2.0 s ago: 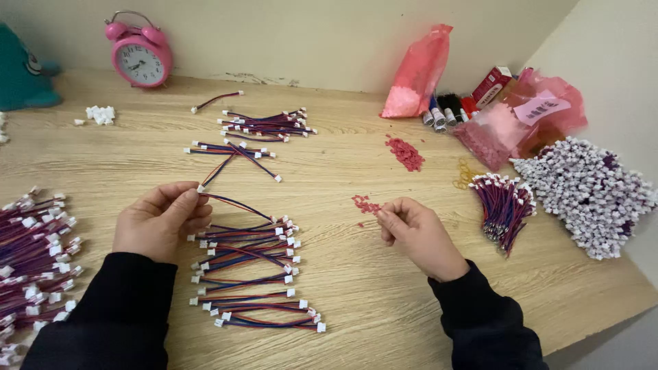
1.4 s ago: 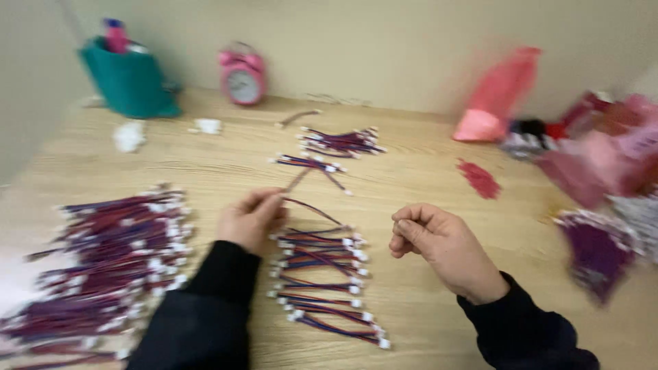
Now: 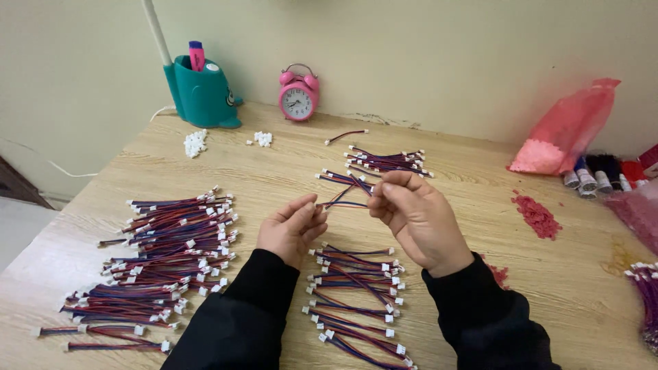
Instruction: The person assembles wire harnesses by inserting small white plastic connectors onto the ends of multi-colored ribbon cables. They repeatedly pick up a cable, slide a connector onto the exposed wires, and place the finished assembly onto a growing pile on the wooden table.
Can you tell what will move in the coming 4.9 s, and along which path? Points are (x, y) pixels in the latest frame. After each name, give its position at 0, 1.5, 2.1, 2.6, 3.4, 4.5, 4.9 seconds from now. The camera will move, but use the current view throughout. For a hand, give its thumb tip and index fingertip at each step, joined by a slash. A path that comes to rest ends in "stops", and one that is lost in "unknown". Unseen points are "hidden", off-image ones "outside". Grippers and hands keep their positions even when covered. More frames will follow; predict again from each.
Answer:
red and blue cable with white connectors: (347, 203) (366, 194) (360, 198) (353, 198) (356, 218) (362, 224) (362, 223)
left hand: (312, 207)/(313, 197) (326, 211)/(323, 205) (328, 217)/(321, 210) (323, 213)/(326, 204) (340, 224)/(338, 209) (333, 221)/(333, 204) (338, 224)/(336, 204)
right hand: (385, 189)/(384, 178) (368, 195)/(368, 206) (359, 201)/(360, 205) (348, 229)/(344, 216) (343, 223)/(344, 213) (342, 223)/(336, 221) (346, 226)/(343, 219)

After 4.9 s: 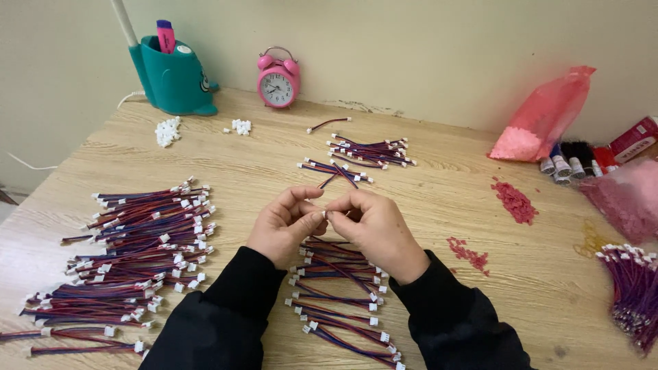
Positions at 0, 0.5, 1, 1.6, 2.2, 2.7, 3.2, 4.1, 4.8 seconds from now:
red and blue cable with white connectors: (347, 213) (343, 226) (343, 226) (341, 224) (355, 243) (355, 243) (355, 243) hidden hidden
red and blue cable with white connectors: (344, 174) (344, 174) (339, 171) (299, 178) (355, 207) (352, 206) (349, 202) (337, 193) (328, 184)
row of red and blue cables: (339, 294) (339, 294) (339, 294) (339, 294) (339, 294) (339, 294) (339, 294) (329, 307) (324, 308)
left hand: (321, 214)/(319, 194) (314, 219)/(315, 203) (294, 199)/(296, 190) (274, 188)/(277, 183) (314, 211)/(320, 200) (312, 209)/(316, 199) (309, 208)/(313, 200) (298, 200)/(303, 194) (288, 195)/(291, 185)
right hand: (330, 217)/(326, 209) (353, 196)/(349, 195) (348, 185)/(356, 187) (341, 238)/(351, 222) (465, 274)/(464, 267) (467, 256)/(465, 259) (454, 248)/(454, 245) (340, 288)/(343, 268) (416, 236)/(409, 227)

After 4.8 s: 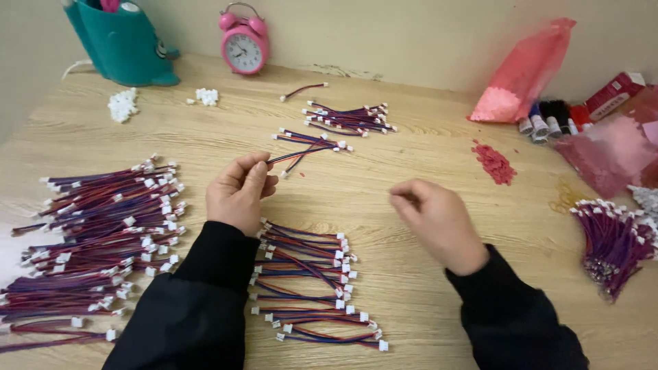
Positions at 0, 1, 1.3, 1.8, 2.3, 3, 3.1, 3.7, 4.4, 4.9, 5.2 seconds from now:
red and blue cable with white connectors: (303, 152) (299, 154) (295, 172) (313, 170) (308, 176) (314, 180) (315, 180) (320, 179) (322, 179) (322, 182) (325, 193)
left hand: (262, 166)/(265, 156) (268, 166)/(264, 157) (281, 172)/(279, 164) (282, 174)/(275, 160) (292, 178)/(284, 161) (291, 179)/(280, 158) (292, 180)/(281, 158) (289, 181)/(280, 159) (291, 181)/(283, 157) (297, 185)/(291, 161) (269, 168)/(267, 150)
right hand: (397, 200)/(390, 192) (302, 178)/(312, 179) (301, 182)/(295, 172) (294, 176)/(289, 164) (293, 176)/(289, 173) (289, 181)/(288, 178) (293, 180)/(289, 177) (290, 177)/(289, 177) (294, 176)/(290, 176) (305, 183)/(297, 181) (317, 190)/(305, 185)

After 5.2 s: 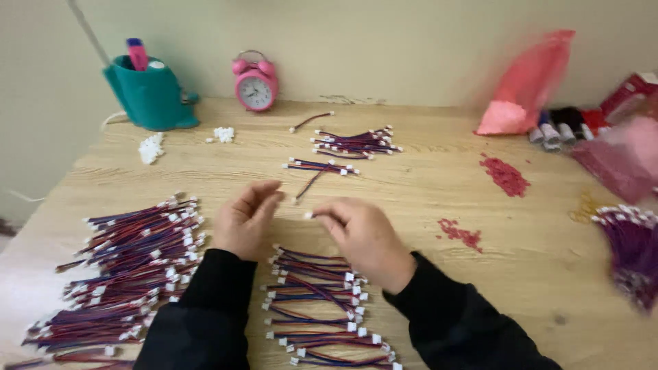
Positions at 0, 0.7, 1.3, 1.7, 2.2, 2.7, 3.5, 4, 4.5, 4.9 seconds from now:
red and blue cable with white connectors: (333, 218) (339, 255) stops
red and blue cable with white connectors: (311, 181) (308, 181) (303, 187) (313, 183) (317, 200) (321, 201) (322, 206) (324, 207) stops
left hand: (279, 198)/(277, 181) (290, 202)/(283, 195) (280, 205)/(281, 199) (283, 200)/(283, 190) (303, 208)/(296, 195) (303, 205)/(298, 192) (301, 205)/(296, 190) (303, 206)/(296, 189) (302, 205)/(294, 189) (308, 207)/(302, 193)
right hand: (321, 216)/(310, 212) (444, 236)/(443, 232) (429, 233)/(428, 236) (334, 209)/(325, 196) (305, 203)/(304, 200) (300, 206)/(300, 203) (298, 208)/(296, 207) (301, 207)/(295, 206) (311, 207)/(301, 202) (309, 208)/(302, 208)

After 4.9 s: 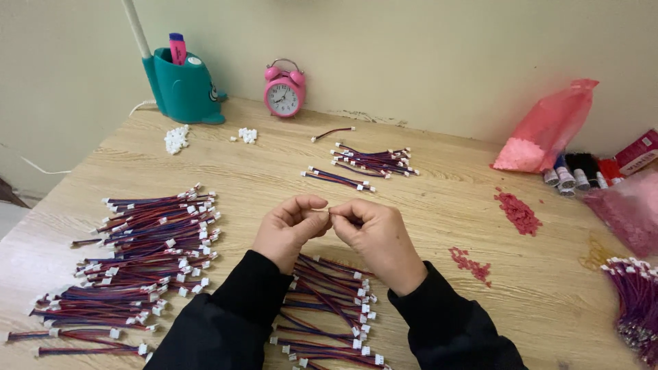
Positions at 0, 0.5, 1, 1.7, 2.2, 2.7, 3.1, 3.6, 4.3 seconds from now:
red and blue cable with white connectors: (347, 218) (341, 216) (344, 217) (347, 216) (348, 218) (344, 221) (327, 261) stops
red and blue cable with white connectors: hidden hidden hidden hidden hidden hidden (329, 178) (325, 204) (333, 213)
left hand: (328, 216)/(323, 202) (315, 210)/(311, 196) (319, 212)/(313, 198) (321, 214)/(313, 195) (330, 220)/(325, 201) (325, 220)/(318, 194) (302, 222)/(311, 220) (298, 204)/(295, 189) (304, 214)/(307, 209)
right hand: (333, 218)/(326, 217) (329, 216)/(321, 204) (329, 215)/(322, 211) (334, 216)/(328, 210) (333, 219)/(327, 216) (327, 222)/(321, 217) (342, 190)/(347, 186) (344, 207)/(350, 206) (492, 270)/(468, 252)

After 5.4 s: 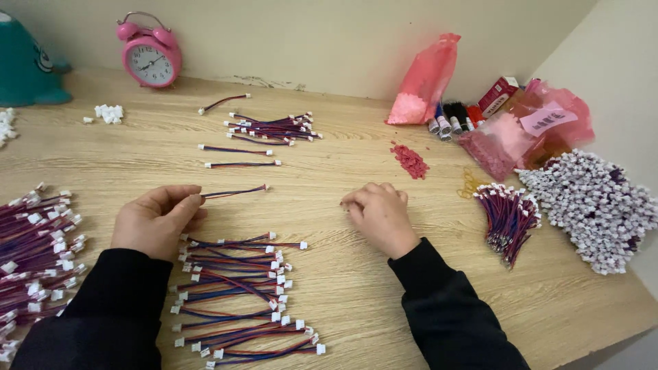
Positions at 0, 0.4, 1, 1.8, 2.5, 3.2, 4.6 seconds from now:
red and blue cable with white connectors: (233, 192) (236, 192) (229, 187) (220, 190) (225, 190) (226, 190) (245, 233)
red and blue cable with white connectors: (243, 164) (243, 164) (243, 164) (243, 164) (243, 164) (243, 164) (235, 183)
left hand: (198, 197)/(200, 192) (203, 200)/(204, 190) (209, 192)/(204, 186) (197, 192)/(189, 175) stops
right hand: (350, 206)/(342, 207) (341, 205)/(339, 200) (262, 188)/(252, 176) (191, 190)/(190, 186) (195, 194)/(191, 186) (197, 194)/(193, 191) (241, 180)/(250, 179)

